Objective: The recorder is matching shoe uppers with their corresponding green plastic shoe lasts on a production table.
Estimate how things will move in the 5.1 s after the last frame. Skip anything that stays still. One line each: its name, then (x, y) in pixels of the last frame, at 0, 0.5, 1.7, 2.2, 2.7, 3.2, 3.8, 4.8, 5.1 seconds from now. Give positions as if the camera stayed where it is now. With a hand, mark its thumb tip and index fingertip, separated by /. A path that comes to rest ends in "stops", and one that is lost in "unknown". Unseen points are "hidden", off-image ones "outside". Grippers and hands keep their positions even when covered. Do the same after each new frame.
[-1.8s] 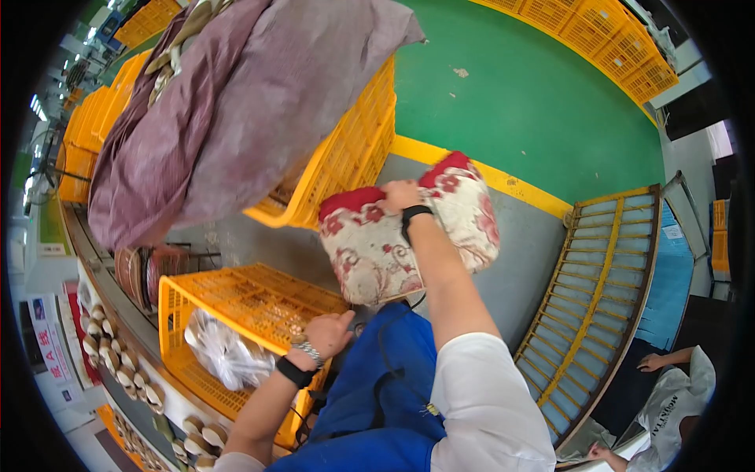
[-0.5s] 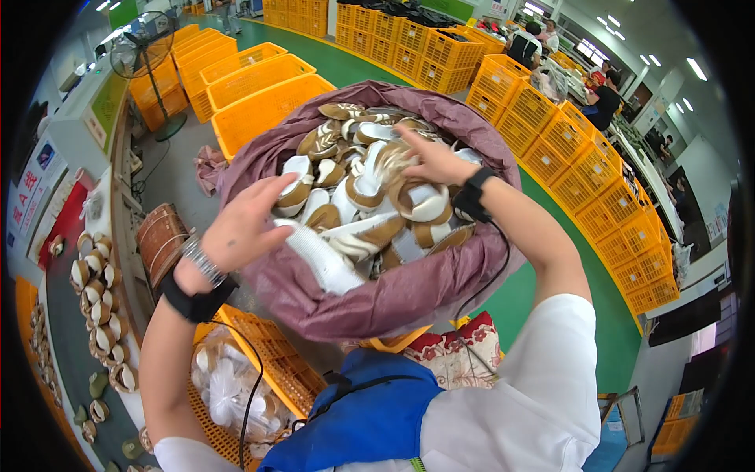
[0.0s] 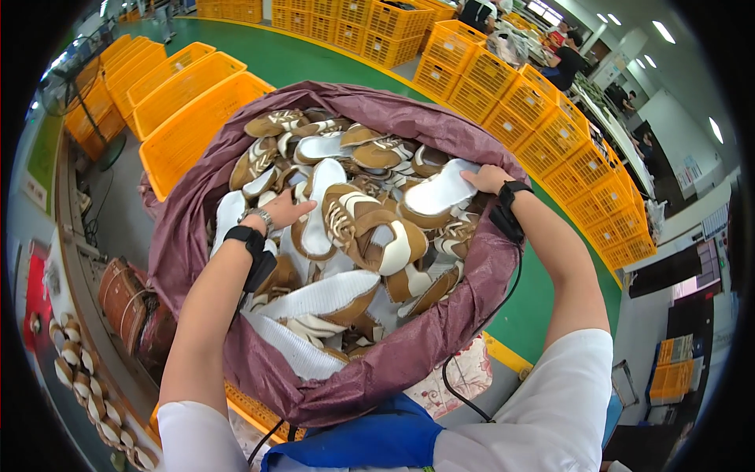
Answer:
bunch of brown shoe uppers: (372, 218) (374, 230) (350, 316) (327, 213) hidden hidden hidden hidden hidden
left hand: (318, 203)/(288, 192) (314, 217)/(303, 207) (343, 301)/(331, 264) (307, 219)/(291, 168) unknown
right hand: (461, 175)/(480, 178) (459, 187)/(459, 207) (381, 249)/(380, 279) (356, 148)/(332, 171) (421, 193)/(402, 220) unknown

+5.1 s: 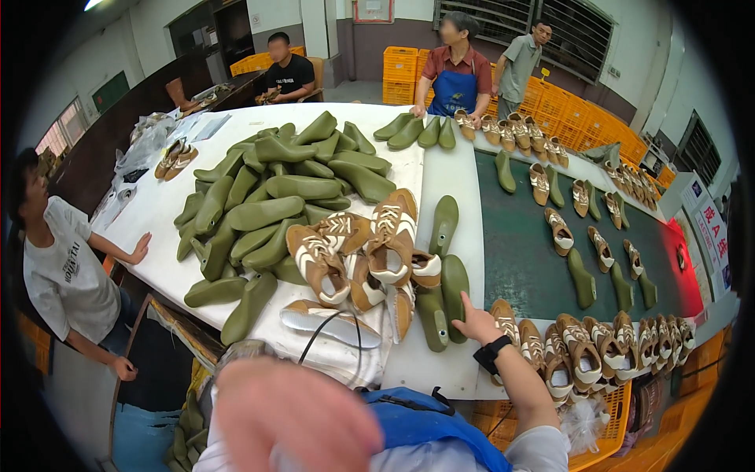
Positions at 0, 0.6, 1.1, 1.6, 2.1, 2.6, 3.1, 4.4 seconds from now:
green plastic shoe last: (455, 295) (452, 284) (477, 270) (510, 263) (515, 262) (510, 262) (513, 267) (522, 270)
right hand: (450, 321)/(461, 289) (444, 320)/(446, 288) (479, 272)/(482, 261) (511, 286)/(522, 269) (512, 283)/(521, 259) (511, 283)/(518, 261) (512, 287)/(520, 264) (522, 281)/(523, 268)

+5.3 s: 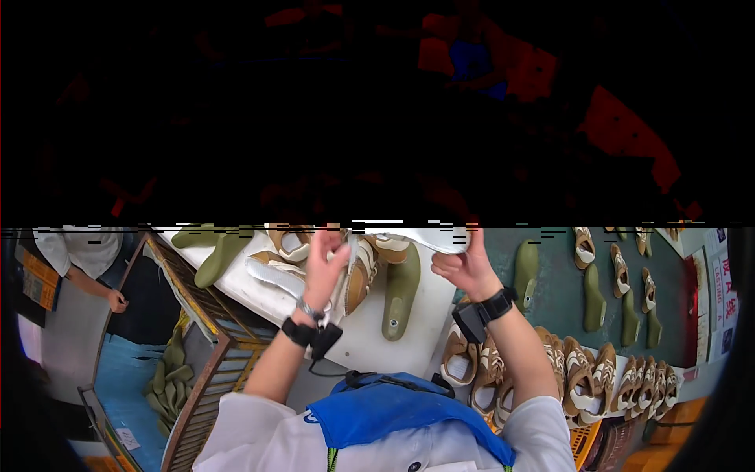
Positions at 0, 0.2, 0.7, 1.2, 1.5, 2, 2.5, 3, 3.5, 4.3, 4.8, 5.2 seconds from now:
brown and white shoe upper: (413, 238) (424, 225) (455, 231) (442, 125) (423, 108) (423, 108) (423, 108) (423, 108) (423, 108) hidden hidden hidden
brown and white shoe upper: hidden hidden (368, 186) (368, 186) (367, 188) (434, 186) (426, 148) stops
brown and white shoe upper: (388, 235) (388, 235) (388, 235) (388, 235) (388, 235) (388, 235) (385, 221) (372, 232) (350, 266) (358, 272) (376, 282) (384, 273)
left hand: (354, 250)/(341, 226) (359, 189)/(352, 172) (362, 216)/(362, 201) (366, 293)/(360, 272) (370, 297)/(368, 273) (371, 298)/(362, 263) (362, 297)/(345, 262) (362, 279)/(335, 248) (331, 252)/(341, 241) (342, 255)/(347, 246) (312, 240)/(322, 236) (314, 231)/(332, 236)
right hand: (467, 214)/(431, 233) (511, 235)/(463, 248) (510, 249)/(488, 253) (398, 191)/(396, 165) (370, 210)/(364, 185) (447, 193)/(458, 179) (398, 237)/(401, 205) (399, 273)/(403, 252) (383, 334)/(379, 324) (384, 344)/(383, 333) (434, 301)/(416, 286) (454, 282)/(429, 270)

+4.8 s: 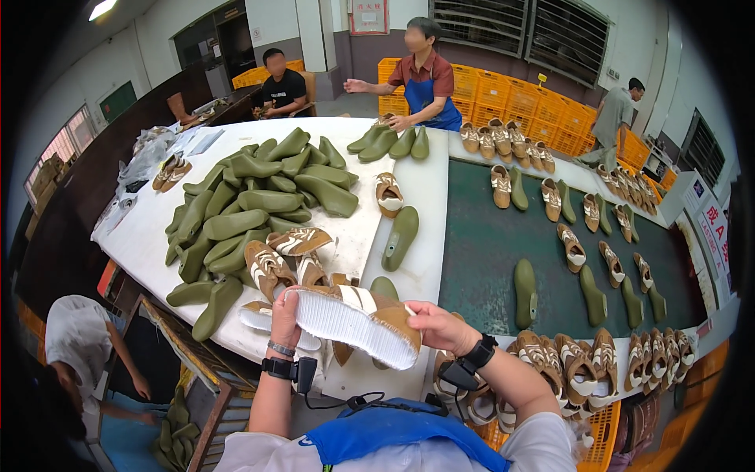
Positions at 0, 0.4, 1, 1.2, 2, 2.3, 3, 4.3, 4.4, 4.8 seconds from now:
brown and white shoe upper: (357, 323) (365, 315) (382, 298) (388, 306) (362, 184) stops
brown and white shoe upper: (347, 322) (347, 322) (347, 322) (347, 322) (348, 307) (352, 296) (365, 301) (526, 247) stops
left hand: (292, 291)/(301, 287) (292, 283)/(310, 286) (305, 272)/(323, 274) (314, 284)/(327, 283) (362, 335)/(342, 310) (348, 311)/(343, 292) (324, 297)/(339, 294) (386, 341)/(375, 314) (383, 340)/(371, 314) (389, 360)/(383, 333)
right hand: (405, 325)/(388, 316) (423, 307)/(400, 301) (439, 298)/(422, 297) (441, 304)/(426, 298) (368, 338)/(372, 317) (384, 320)/(384, 299) (416, 323)/(415, 301) (462, 258)/(458, 250) (417, 267)/(414, 257) (381, 256)/(388, 248)

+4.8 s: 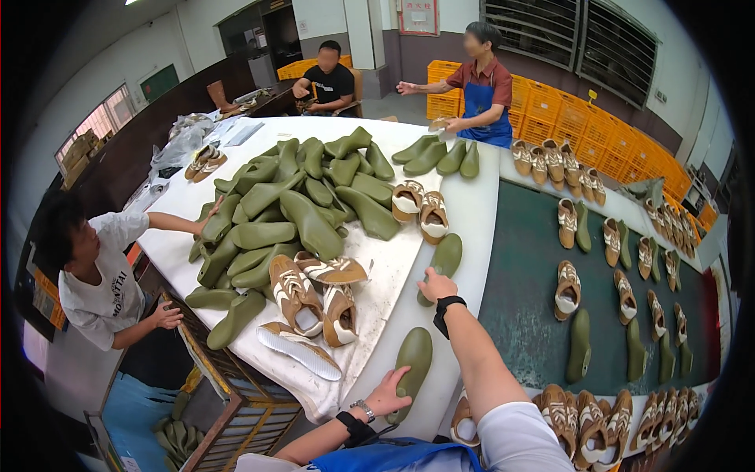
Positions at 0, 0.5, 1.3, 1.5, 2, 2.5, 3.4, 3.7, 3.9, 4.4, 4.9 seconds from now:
brown and white shoe upper: (340, 314) (340, 314) (340, 314) (340, 314) (340, 313) (343, 307) (395, 330) (419, 314) (431, 207) stops
green plastic shoe last: (441, 267) (508, 305) (512, 314) (511, 319) (537, 322) stops
left hand: (409, 397)/(408, 367) (407, 393)/(406, 362) (400, 393)/(399, 363) (400, 389)/(399, 360) (354, 348)/(345, 327) (345, 312)/(329, 296) (382, 357)/(368, 331) (384, 384)/(379, 363) (386, 389)/(381, 366) (404, 401)/(394, 367) (401, 409)/(401, 363)
right hand: (419, 283)/(428, 273) (504, 327)/(504, 321) (510, 329)/(518, 306) (510, 333)/(517, 311) (389, 390)/(398, 371) (386, 389)/(393, 370) (406, 355)/(416, 317) (429, 315)/(432, 290) (443, 232)/(459, 210) (388, 388)/(393, 370) (398, 395)/(403, 367)

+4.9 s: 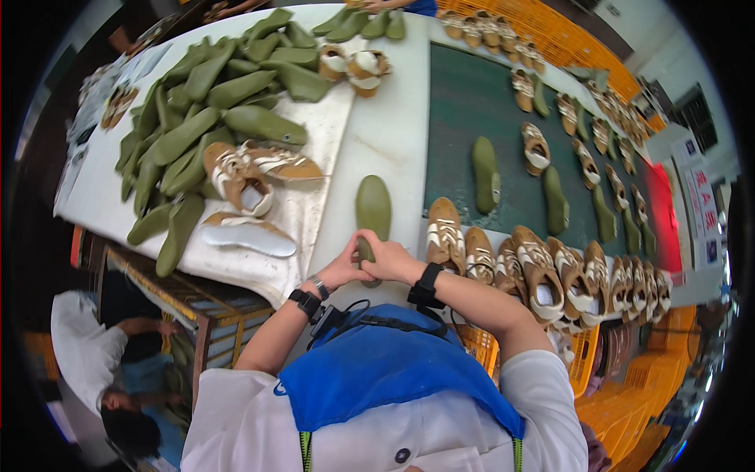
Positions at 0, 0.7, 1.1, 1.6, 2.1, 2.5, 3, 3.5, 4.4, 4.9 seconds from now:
brown and white shoe upper: (283, 164) (283, 164) (277, 166) (335, 116) (426, 128) (463, 121) (457, 127) stops
brown and white shoe upper: (249, 235) (249, 235) (249, 235) (249, 235) (249, 235) (245, 241) (247, 252) (335, 223) (334, 217) (329, 218)
brown and white shoe upper: (237, 178) (237, 178) (237, 178) (237, 178) (237, 178) (237, 178) (237, 178) (237, 178) (242, 191) (266, 228)
green plastic shoe last: (373, 227) (379, 200) (372, 202) (371, 204) (371, 204) (371, 204) (371, 204) (371, 198) stops
left hand: (372, 279)/(358, 229) (304, 207)/(290, 178) (288, 176)/(292, 163) (288, 118)/(297, 117) (258, 217)/(243, 202) (244, 243)/(206, 241) (240, 249)/(209, 242) (334, 219)/(318, 187) (267, 213)/(265, 213) (294, 261)/(291, 259)
right hand: (365, 262)/(362, 230) (384, 231)/(374, 208) (376, 232)/(368, 209) (414, 132)/(400, 129) (442, 136)/(438, 141) (457, 142)/(461, 132) (429, 152)/(427, 140) (370, 230)/(368, 196) (367, 226)/(363, 196) (326, 249)/(332, 213)

